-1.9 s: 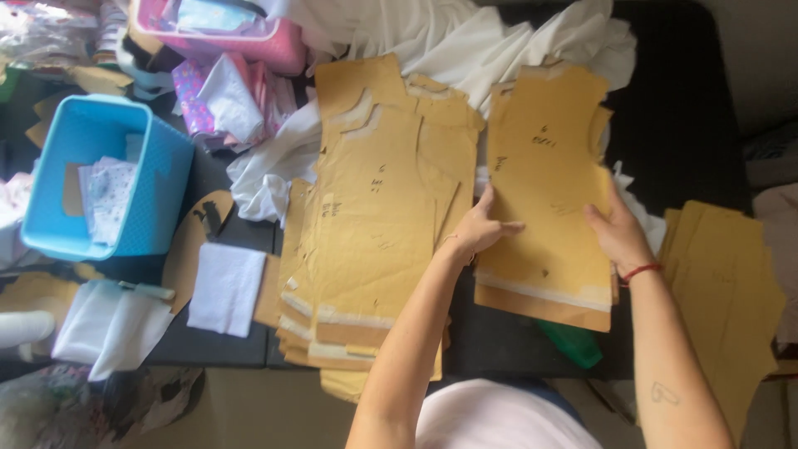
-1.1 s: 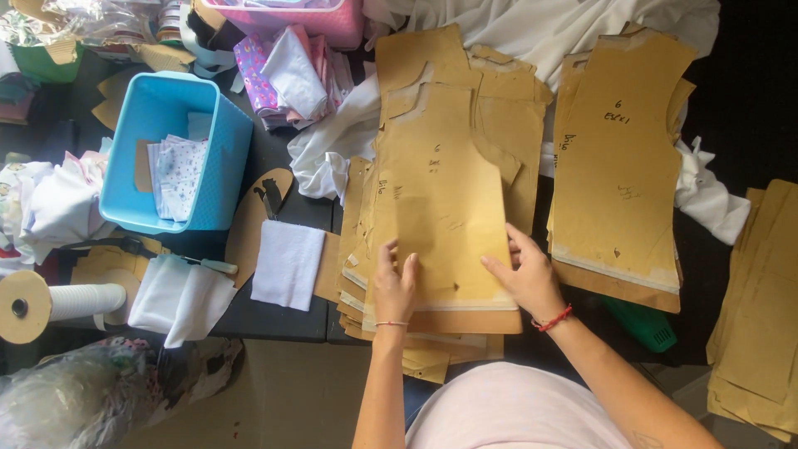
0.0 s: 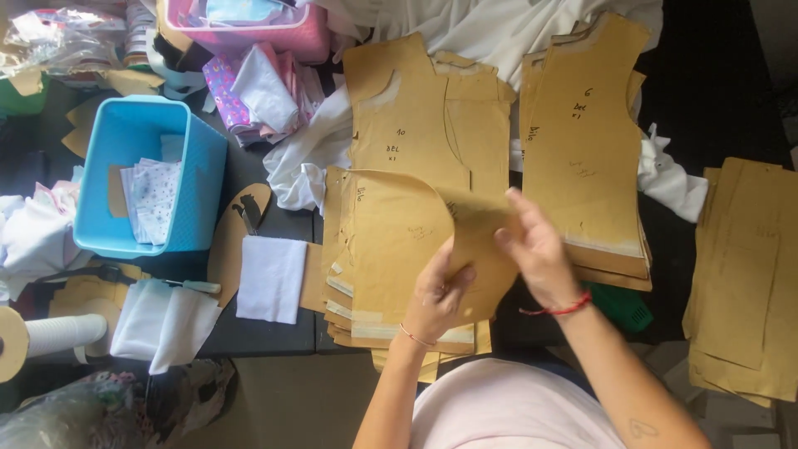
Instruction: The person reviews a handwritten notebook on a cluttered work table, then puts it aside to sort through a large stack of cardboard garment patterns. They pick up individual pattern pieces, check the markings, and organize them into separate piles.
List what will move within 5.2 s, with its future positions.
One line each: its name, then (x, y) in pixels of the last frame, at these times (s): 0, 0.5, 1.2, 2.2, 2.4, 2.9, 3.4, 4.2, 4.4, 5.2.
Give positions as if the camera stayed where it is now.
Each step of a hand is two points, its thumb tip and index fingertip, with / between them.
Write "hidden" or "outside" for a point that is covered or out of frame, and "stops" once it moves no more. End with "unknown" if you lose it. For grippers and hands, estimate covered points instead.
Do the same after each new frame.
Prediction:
cardboard sleeve pattern, size 10: (459, 239) (594, 165) (580, 165) hidden hidden hidden hidden hidden hidden hidden
large cardboard front bodice pattern, size 10: (401, 172) (401, 172) (386, 187) (577, 156) stops
bunch of cardboard trouser patterns: hidden hidden (409, 268) (409, 268) (409, 268) (388, 248) (556, 256) outside outside hidden
short creased cardboard shorts pattern: hidden hidden hidden hidden hidden hidden (446, 291) (591, 186) (674, 190) (777, 279)
left hand: (464, 269)/(459, 249) (447, 355)/(442, 280) (339, 342)/(339, 324) (407, 303)/(360, 271) (399, 298)/(347, 270) (376, 284)/(364, 274) (435, 290)/(428, 264) (544, 288)/(556, 269) (656, 315)/(692, 311) (529, 299)/(528, 270)
right hand: (500, 235)/(514, 193) (619, 180)/(644, 145) (463, 266)/(464, 249) (613, 193)/(663, 141) (513, 230)/(517, 204) (419, 264)/(433, 251) unknown

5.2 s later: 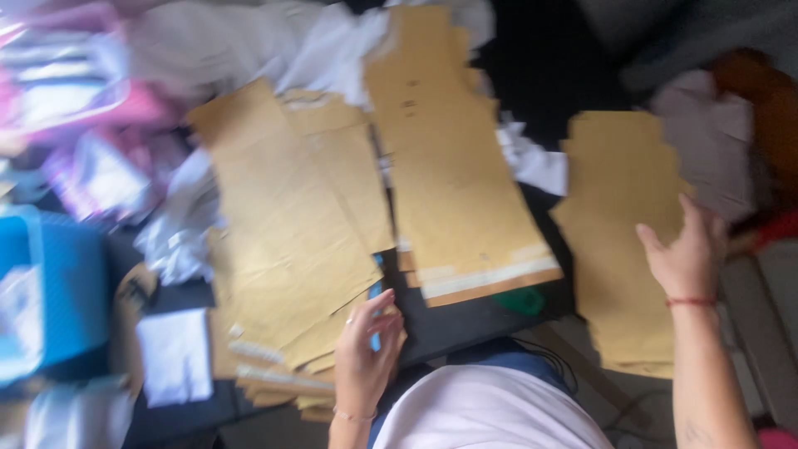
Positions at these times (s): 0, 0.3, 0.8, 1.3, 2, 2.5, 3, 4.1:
short creased cardboard shorts pattern: (626, 237) (593, 245) (593, 245) (593, 245) hidden hidden hidden hidden
tapered cardboard trouser pattern with punched holes: (293, 231) (293, 231) (255, 226) (300, 271) (617, 249) (453, 340) (453, 340) hidden
long cardboard trouser leg pattern: (256, 143) (256, 143) (256, 143) (256, 143) (256, 143) (256, 143) (279, 235) (619, 226)
left hand: (396, 324)/(388, 296) (364, 338)/(309, 299) (341, 280)/(328, 261) (412, 368)/(412, 351) (352, 316)/(343, 293) (334, 336)/(300, 300) (322, 353)/(286, 317) (312, 258)/(344, 234)
right hand: (636, 230)/(672, 193) (511, 237)/(526, 209) (368, 267)/(368, 245) (433, 283)/(431, 249) (672, 310)/(686, 281) (370, 287)/(365, 255) (309, 290)/(323, 283) (685, 300)/(711, 270)

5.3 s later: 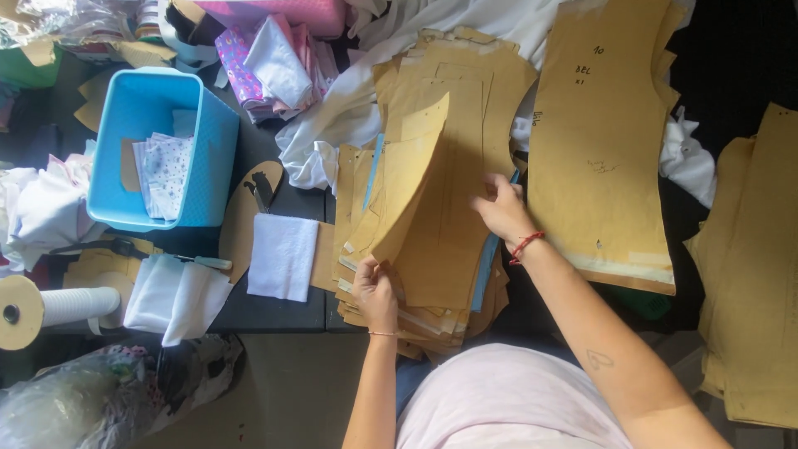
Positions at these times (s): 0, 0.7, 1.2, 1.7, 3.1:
bunch of rectangular cardboard patterns: (430, 206) (433, 196) (461, 184) (770, 269) (757, 290)
cardboard bodice pattern with taped hem: hidden hidden hidden (491, 160) (421, 177)
left hand: (382, 265)/(387, 259) (383, 262)/(382, 257) (410, 281)/(431, 265) (468, 261)/(441, 202) (400, 290)/(418, 240)
right hand: (469, 202)/(485, 180) (462, 205)/(486, 176) (488, 201)/(497, 189) outside (474, 254)/(477, 224)

